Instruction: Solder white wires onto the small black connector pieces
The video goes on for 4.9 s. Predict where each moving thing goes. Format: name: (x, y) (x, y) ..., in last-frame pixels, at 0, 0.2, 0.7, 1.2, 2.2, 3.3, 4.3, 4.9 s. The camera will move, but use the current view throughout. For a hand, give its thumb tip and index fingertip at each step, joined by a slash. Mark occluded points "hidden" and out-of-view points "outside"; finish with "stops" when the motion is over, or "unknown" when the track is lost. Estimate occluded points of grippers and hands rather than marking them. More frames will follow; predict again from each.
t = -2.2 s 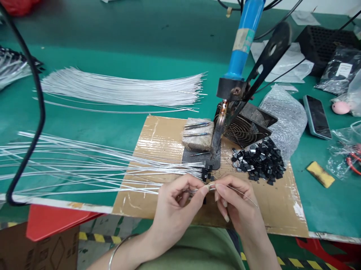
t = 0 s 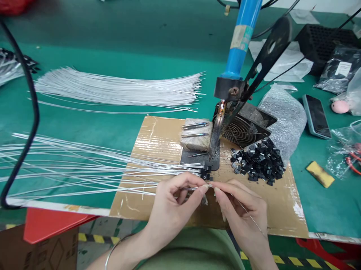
thin silver solder wire: (248, 214) (248, 213) (252, 212) (252, 212) (251, 212) (252, 212) (253, 207) (250, 208)
pair of white wires: (113, 190) (113, 190) (114, 189) (114, 190) (116, 188) (117, 188) (116, 188) (121, 185)
small black connector: (210, 184) (210, 185) (212, 186) (212, 186) (212, 186) (213, 185) (222, 186) (214, 188)
right hand: (216, 189)/(207, 183) (217, 189)/(208, 184) (220, 189)/(213, 190) (220, 188)/(213, 189) (220, 189)/(214, 187) (220, 189)/(215, 190) (225, 184)/(222, 184) (218, 186)/(213, 186)

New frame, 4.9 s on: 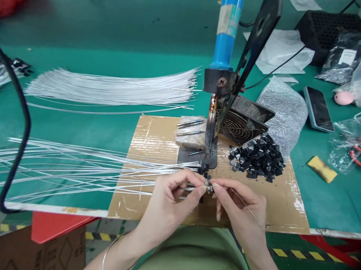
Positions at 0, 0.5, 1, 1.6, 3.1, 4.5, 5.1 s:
thin silver solder wire: (247, 207) (246, 205) (246, 203) (244, 200) (238, 192) (237, 187) (237, 188)
pair of white wires: (112, 187) (113, 187) (115, 186) (115, 185) (110, 171) (110, 167) (108, 168)
small black connector: (210, 187) (210, 188) (210, 186) (211, 184) (206, 163) (205, 158) (205, 159)
left hand: (205, 185)/(206, 194) (205, 187)/(204, 196) (207, 185)/(206, 194) (208, 182)/(208, 190) (202, 163)/(202, 167) (200, 158)/(200, 163) (200, 158)/(199, 163)
right hand: (214, 185)/(210, 185) (214, 183)/(210, 184) (214, 182)/(211, 184) (218, 178)/(212, 178) (219, 171)/(222, 182) (217, 166)/(220, 177) (217, 167)/(219, 177)

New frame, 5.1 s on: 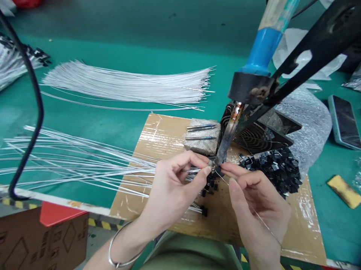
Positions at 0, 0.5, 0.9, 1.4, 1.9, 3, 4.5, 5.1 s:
thin silver solder wire: (253, 210) (252, 211) (251, 214) (251, 214) (250, 216) (246, 218) stops
right hand: (228, 180)/(232, 193) (228, 180)/(232, 193) (227, 181)/(230, 194) (227, 181)/(230, 193) (227, 182)/(229, 194) (225, 182)/(226, 192) stops

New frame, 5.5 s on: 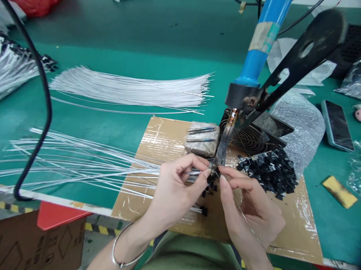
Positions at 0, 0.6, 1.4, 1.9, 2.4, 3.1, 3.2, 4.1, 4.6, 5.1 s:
thin silver solder wire: (243, 214) (241, 215) (240, 216) (240, 216) (240, 215) (241, 214) (242, 214) (313, 204) (309, 201) (278, 213)
pair of white wires: (125, 112) (125, 112) (125, 112) (125, 112) (125, 112) (125, 112) (124, 112) (119, 112) (109, 118) (60, 168)
left hand: (209, 171)/(209, 177) (209, 170)/(210, 177) (209, 171)/(210, 177) (209, 171)/(210, 178) (209, 171)/(211, 178) (208, 172)/(209, 179) (208, 173)/(209, 180) (173, 117)/(176, 116) (167, 103)/(172, 104) (172, 174)/(164, 181)
right hand: (222, 181)/(223, 189) (220, 182)/(222, 189) (219, 181)/(221, 185) (220, 181)/(221, 184) (220, 182)/(221, 185) (220, 182)/(221, 186) (221, 182)/(222, 187) (335, 196)/(298, 188) (327, 193)/(298, 192) (273, 200)/(258, 202)

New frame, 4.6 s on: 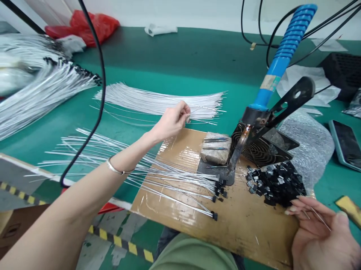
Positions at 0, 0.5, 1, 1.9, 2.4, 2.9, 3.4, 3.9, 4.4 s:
thin silver solder wire: (319, 216) (287, 223) (249, 231) (266, 218) (257, 226) (255, 222) (257, 217) (257, 220) (255, 219)
pair of white wires: (144, 124) (125, 159) (124, 183) (146, 181) (157, 180) (158, 179) (163, 179) stops
left hand: (188, 116)/(191, 117) (191, 174)/(184, 180) (203, 191)/(196, 200) (221, 200)/(215, 210) (223, 195)/(217, 205) (223, 195)/(219, 206) (222, 197)/(216, 211) (222, 195)/(216, 207) (222, 195)/(217, 204)
right hand: (337, 208)/(307, 206) (282, 208)/(267, 210) (216, 203)/(216, 215) (238, 196)/(233, 198) (230, 202)/(224, 199) (228, 200)/(223, 200) (230, 200)/(225, 206) (235, 199)/(224, 197) (229, 200)/(223, 199)

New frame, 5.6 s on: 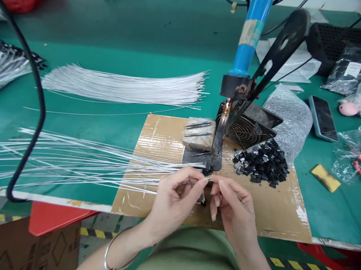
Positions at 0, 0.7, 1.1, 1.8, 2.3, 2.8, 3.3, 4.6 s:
thin silver solder wire: (240, 200) (242, 200) (243, 195) (240, 205) (259, 204) (274, 204) (255, 197) (239, 184)
pair of white wires: (113, 181) (114, 181) (115, 182) (116, 181) (115, 180) (117, 179) (119, 176) (122, 169)
small black connector: hidden hidden hidden hidden (237, 167) (240, 178) (221, 178) (215, 174)
left hand: (205, 179)/(205, 189) (205, 183)/(206, 193) (206, 184)/(206, 195) (205, 180)/(206, 190) (203, 181)/(205, 184) (204, 177)/(205, 183) (206, 177)/(207, 183) (210, 173)/(208, 179)
right hand: (218, 181)/(210, 181) (215, 185)/(211, 187) (215, 187)/(213, 194) (216, 185)/(209, 185) (238, 171)/(237, 172) (241, 175)/(244, 175) (223, 175)/(223, 173) (241, 178)/(230, 162)

